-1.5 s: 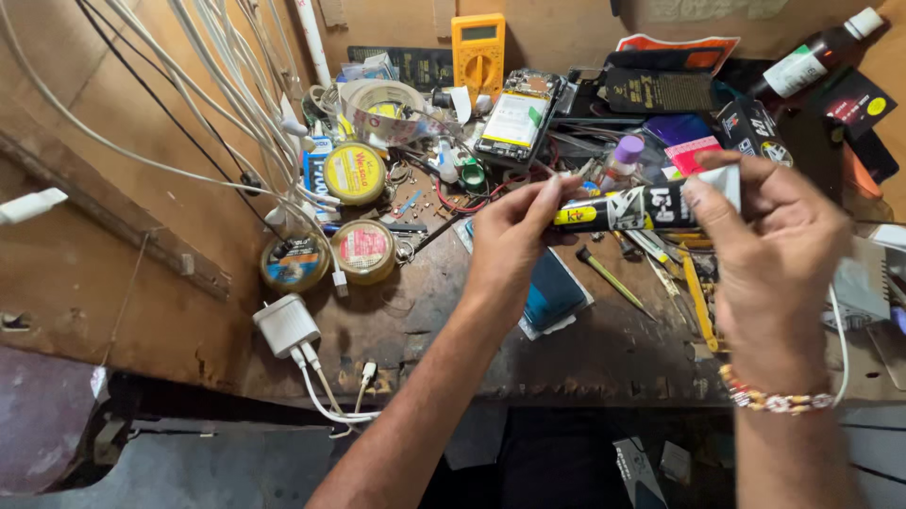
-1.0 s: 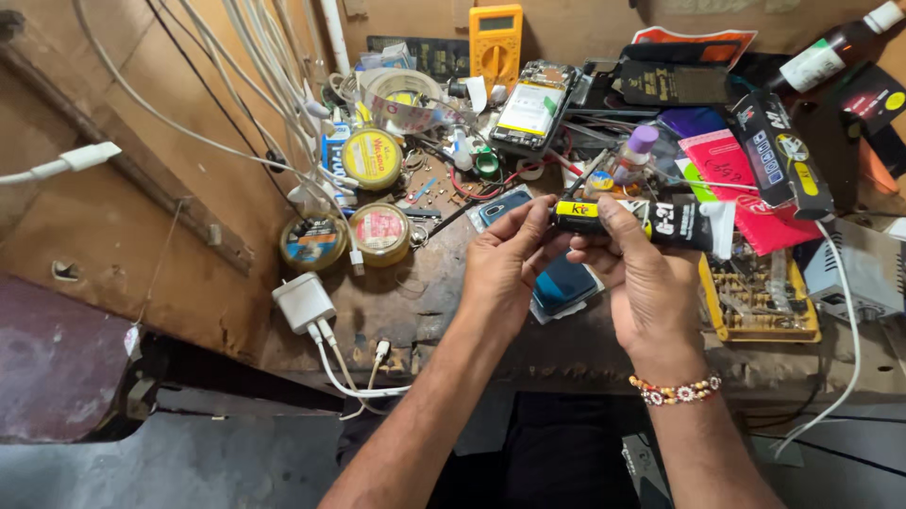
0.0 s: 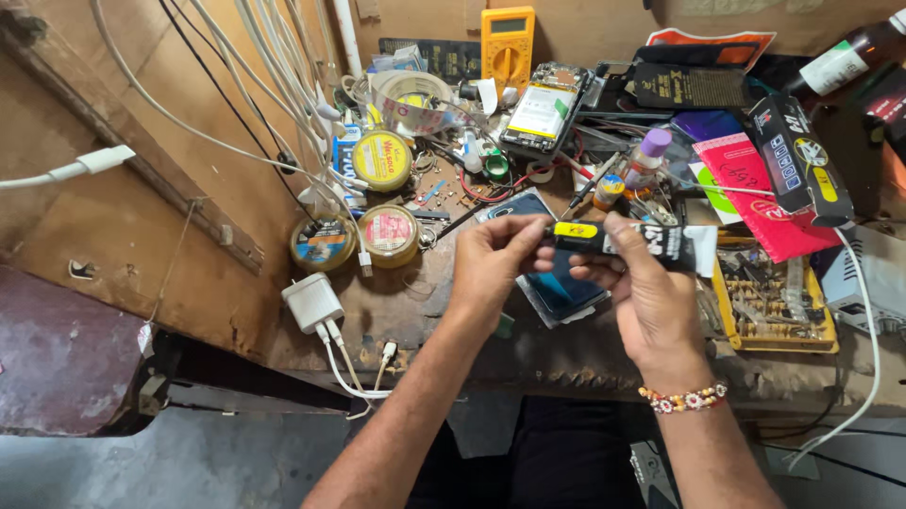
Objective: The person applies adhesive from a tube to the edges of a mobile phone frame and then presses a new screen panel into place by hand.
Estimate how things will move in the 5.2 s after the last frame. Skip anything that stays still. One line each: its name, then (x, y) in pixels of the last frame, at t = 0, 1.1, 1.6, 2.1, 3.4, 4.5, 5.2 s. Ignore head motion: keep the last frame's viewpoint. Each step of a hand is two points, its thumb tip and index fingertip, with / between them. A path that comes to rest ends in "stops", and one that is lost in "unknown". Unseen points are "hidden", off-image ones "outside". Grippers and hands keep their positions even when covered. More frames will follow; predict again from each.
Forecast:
black and white adhesive tube: (631, 242) (661, 251) (658, 261) (663, 266) (633, 259) (595, 223) (688, 235)
small black tube cap: (548, 232) hidden (462, 241) stops
left hand: (538, 219)/(548, 221) (514, 232)/(516, 216) (568, 233)/(573, 231) (568, 218)/(554, 238) (616, 232)/(597, 239) (569, 198)/(544, 171) (524, 245)/(510, 204)
right hand: (622, 228)/(606, 220) (700, 241)/(672, 238) (690, 250)/(667, 248) (694, 255)/(671, 251) (608, 286)/(650, 239) (590, 244)/(608, 207) (669, 249)/(700, 238)

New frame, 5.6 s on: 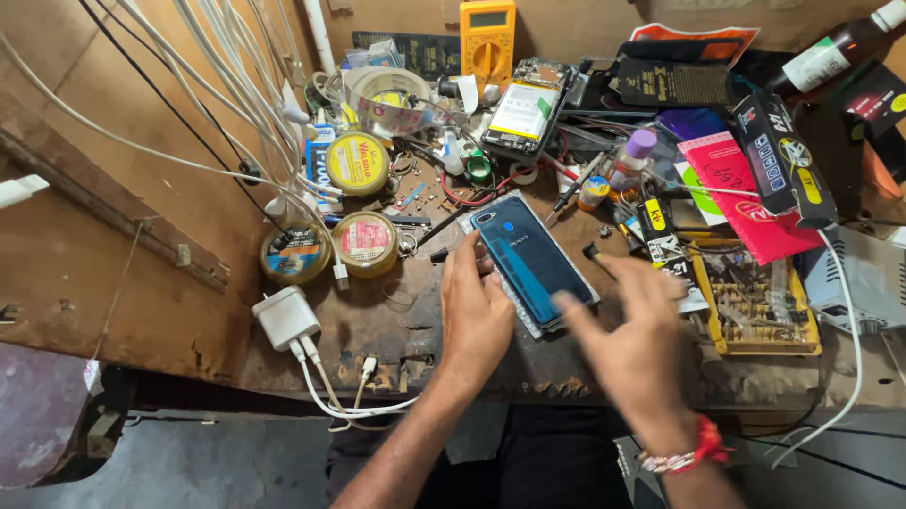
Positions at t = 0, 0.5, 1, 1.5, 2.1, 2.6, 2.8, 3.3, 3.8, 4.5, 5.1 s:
blue phone back panel: (531, 260) (521, 259) (523, 257) (523, 249) (542, 245) (536, 246) (532, 249) (536, 247) (530, 248) (510, 249) (502, 248)
left hand: (488, 275)/(474, 232) (480, 283)/(472, 241) (492, 273)/(471, 236) (527, 249)/(482, 214) (516, 259)/(475, 220) (497, 253)/(469, 221) (492, 251)/(466, 222) (501, 257)/(482, 227) (514, 248)/(478, 223) (507, 251)/(479, 225) (500, 255)/(473, 229)
right hand: (563, 302)/(604, 264) (527, 314)/(569, 266) (527, 316)/(575, 256) (532, 326)/(553, 261) (621, 267)/(660, 237) (525, 301)/(560, 248) (528, 300)/(561, 251) (527, 301)/(583, 241) (521, 303)/(569, 235) (650, 248)/(693, 232) (654, 255)/(687, 246)

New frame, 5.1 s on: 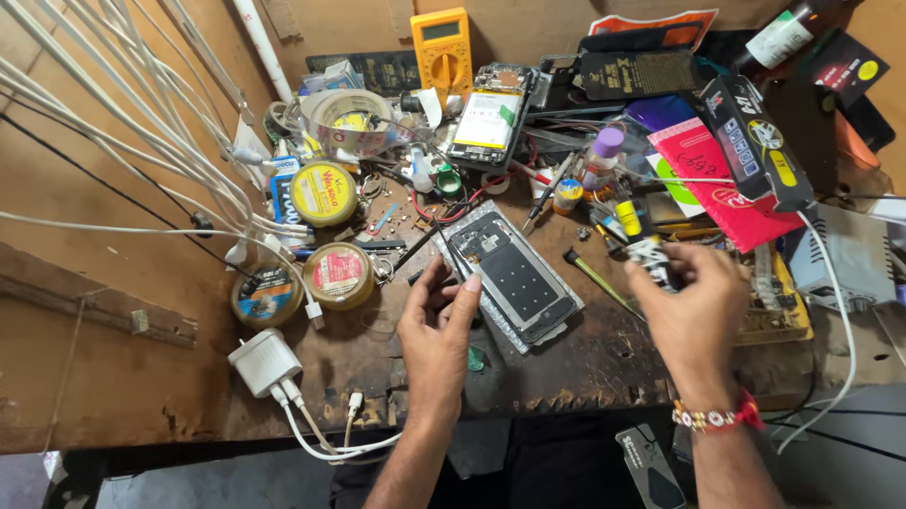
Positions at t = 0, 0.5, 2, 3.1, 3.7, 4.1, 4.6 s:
black and white adhesive tube: (646, 254) (604, 251) (510, 247) (523, 243) (524, 243) (531, 239) (531, 238)
right hand: (632, 264)/(664, 251) (606, 264)/(622, 241) (508, 248)/(515, 229) (518, 243)/(525, 228) (522, 240)/(527, 228) (529, 236)/(533, 224) (531, 236)/(535, 222)

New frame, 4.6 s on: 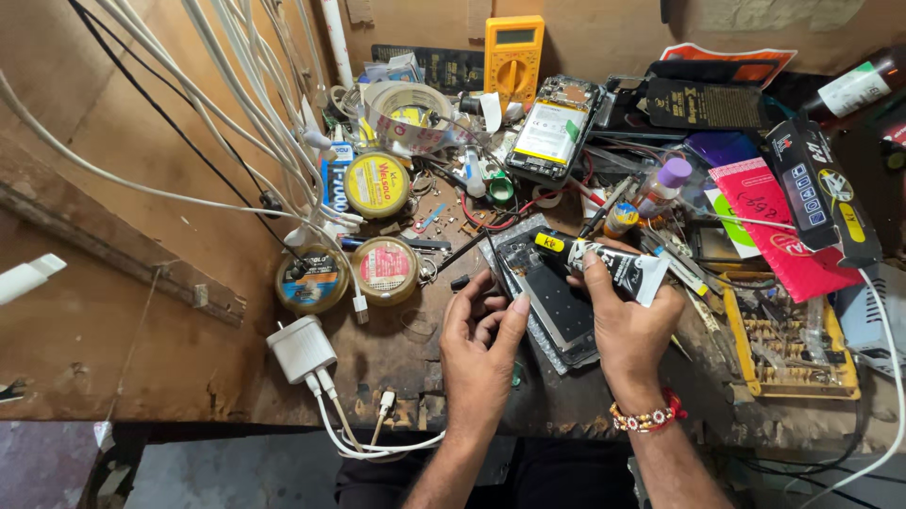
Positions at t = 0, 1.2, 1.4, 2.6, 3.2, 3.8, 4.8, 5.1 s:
black and white adhesive tube: (595, 260) (600, 260) (594, 261) (610, 254) (617, 256) (625, 265) (639, 289) (642, 299)
right hand: (592, 257)/(596, 243) (590, 255)/(597, 241) (590, 256)/(594, 241) (604, 248)/(608, 240) (612, 250)/(616, 241) (617, 260)/(621, 250) (631, 287)/(637, 273) (634, 296)/(642, 282)

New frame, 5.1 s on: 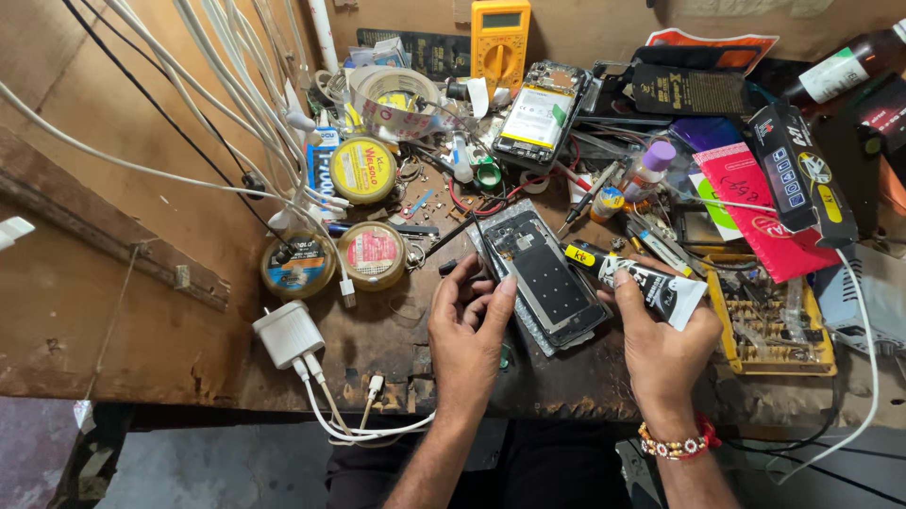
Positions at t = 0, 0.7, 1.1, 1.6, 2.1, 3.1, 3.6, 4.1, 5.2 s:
black and white adhesive tube: (630, 277) (644, 298) (654, 309) (664, 323) (678, 340) (695, 363) (699, 370) (692, 372) (659, 388)
right hand: (622, 274)/(630, 260) (633, 296)/(643, 276) (642, 307)/(654, 289) (653, 324)/(666, 303) (667, 338)/(680, 317) (685, 362)/(698, 342) (688, 369)/(701, 348) (694, 379)/(702, 362) (644, 385)/(655, 361)

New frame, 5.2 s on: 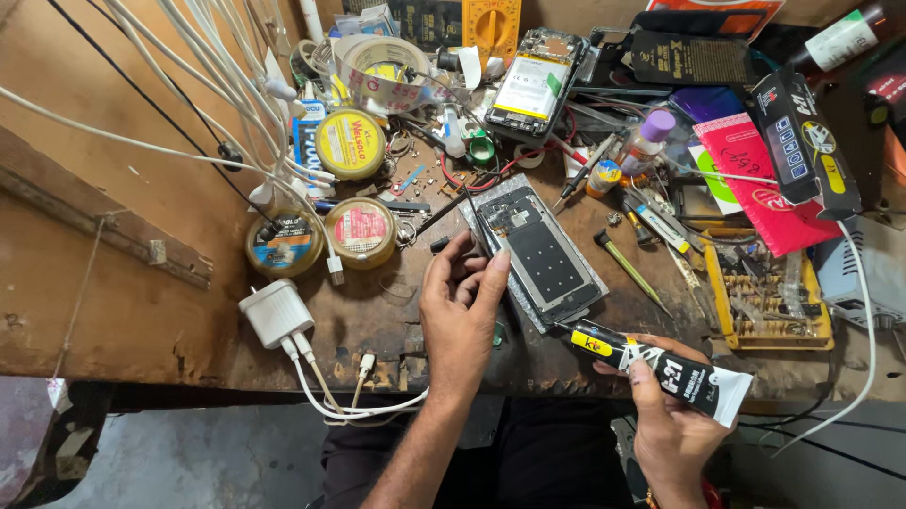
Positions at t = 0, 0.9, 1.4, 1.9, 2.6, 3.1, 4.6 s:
black and white adhesive tube: (651, 366) (659, 366) (665, 364) (662, 365) (677, 360) (685, 358) (672, 336)
right hand: (636, 364)/(647, 339) (645, 363)/(655, 337) (649, 361)/(660, 339) (648, 359)/(659, 337) (663, 354)/(673, 334) (671, 351)/(681, 333) (655, 333)/(672, 312)

